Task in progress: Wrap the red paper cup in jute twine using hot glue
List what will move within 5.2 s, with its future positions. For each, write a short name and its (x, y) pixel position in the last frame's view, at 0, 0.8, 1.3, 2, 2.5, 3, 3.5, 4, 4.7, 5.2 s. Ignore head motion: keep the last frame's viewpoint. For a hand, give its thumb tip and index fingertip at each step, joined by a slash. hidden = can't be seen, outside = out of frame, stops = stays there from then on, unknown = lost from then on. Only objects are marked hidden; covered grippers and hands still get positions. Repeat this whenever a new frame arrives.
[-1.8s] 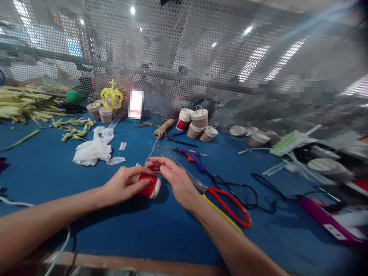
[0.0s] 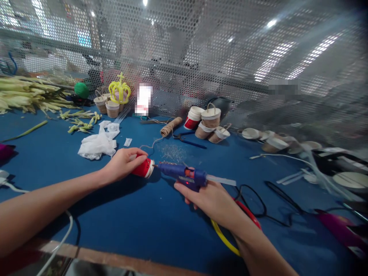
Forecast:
right hand: (175, 184)/(180, 189) (175, 184)/(183, 192) (177, 184)/(179, 187) (179, 182)/(182, 190) (178, 180)/(186, 189) (177, 177)/(190, 193) (177, 177)/(189, 193) (179, 183)/(188, 197) (179, 185)/(183, 193) (178, 185)/(182, 192)

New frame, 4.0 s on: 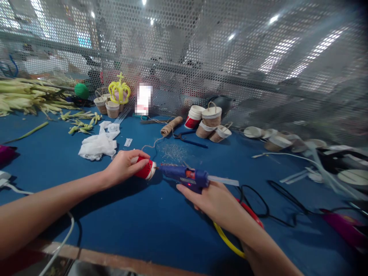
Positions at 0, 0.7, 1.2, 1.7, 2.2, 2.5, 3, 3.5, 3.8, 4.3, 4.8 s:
blue hot glue gun: (186, 176) (185, 179) (186, 180) (187, 179) (185, 170) (182, 168) (186, 179) (183, 169) (185, 171) (186, 180) (200, 161)
right hand: (180, 184)/(189, 198) (180, 186)/(184, 193) (179, 186)/(183, 192) (180, 186)/(187, 198) (178, 178)/(188, 191) (178, 176)/(186, 189) (179, 187)/(184, 193) (178, 177)/(188, 191) (178, 179)/(190, 195) (179, 187)/(188, 201) (188, 171)/(190, 178)

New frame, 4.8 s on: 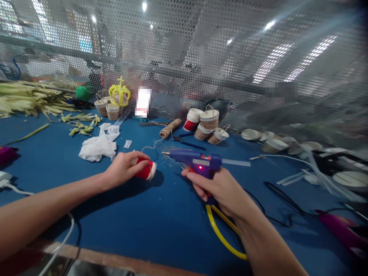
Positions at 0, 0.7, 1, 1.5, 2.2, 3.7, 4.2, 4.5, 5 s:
red paper cup: (144, 169) (146, 172) (148, 178) (149, 179) (149, 183) (151, 184) (145, 166) stops
blue hot glue gun: (197, 162) (199, 153) (201, 159) stops
jute twine strand: (153, 147) (153, 147) (153, 147) (170, 162) (170, 164) (167, 157) (160, 152) stops
left hand: (146, 162)/(148, 161) (146, 168)/(151, 165) (148, 174)/(155, 171) (152, 171)/(153, 163) (154, 174)/(155, 168) (148, 178)/(152, 173) (146, 156)/(148, 152) (146, 162)/(150, 155) (147, 158)/(148, 155)
right hand: (186, 171)/(188, 178) (196, 155)/(206, 160) (167, 154)/(167, 164) (170, 153)/(168, 157) (170, 155)/(168, 160) (160, 164)/(161, 173) (160, 167)/(159, 172) (159, 171)/(157, 174) (158, 175)/(156, 176)

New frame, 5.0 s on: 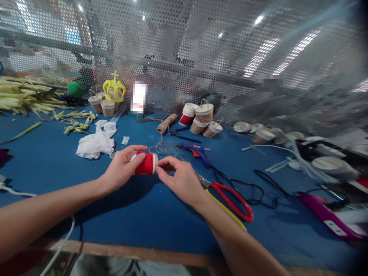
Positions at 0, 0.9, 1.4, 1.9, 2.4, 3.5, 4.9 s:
left hand: (146, 153)/(147, 150) (146, 157)/(149, 151) (145, 158)/(149, 151) (147, 161)/(151, 154) (148, 166)/(152, 156) (147, 161)/(150, 154) (147, 170)/(156, 161)
right hand: (158, 169)/(156, 170) (159, 169)/(157, 172) (160, 170)/(157, 173) (160, 165)/(158, 171) (161, 168)/(159, 172) (160, 170)/(157, 174) (162, 160)/(164, 168)

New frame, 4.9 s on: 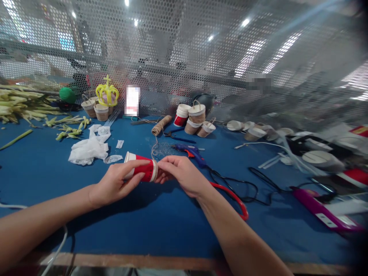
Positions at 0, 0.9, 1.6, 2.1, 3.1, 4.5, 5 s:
red paper cup: (143, 169) (142, 171) (140, 166) (138, 166) (149, 164) (145, 172) (142, 168)
blue hot glue gun: (191, 152) (191, 152) (191, 152) (191, 152) hidden (195, 139) (183, 167)
jute twine strand: (154, 150) (153, 151) (153, 150) (154, 152) (160, 146) (149, 148) (149, 148)
left hand: (140, 173)/(149, 163) (141, 172)/(148, 162) (140, 159)/(143, 151) (139, 154)/(140, 150) (153, 162)/(157, 151) (147, 167)/(149, 165) (144, 161)/(144, 160)
right hand: (155, 162)/(157, 171) (153, 168)/(156, 172) (158, 161)/(157, 164) (156, 161)/(158, 167) (169, 148)/(162, 155) (194, 151)/(193, 150) (175, 177)/(183, 185)

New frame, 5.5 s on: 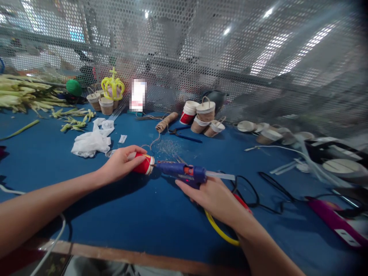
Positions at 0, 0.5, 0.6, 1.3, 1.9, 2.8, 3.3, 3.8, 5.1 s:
right hand: (177, 180)/(180, 185) (180, 178)/(180, 183) (179, 179)/(181, 185) (180, 176)/(180, 181) (179, 175)/(192, 191) (179, 174)/(192, 188) (178, 174)/(191, 189) (181, 177)/(185, 189) (180, 175)/(182, 183)

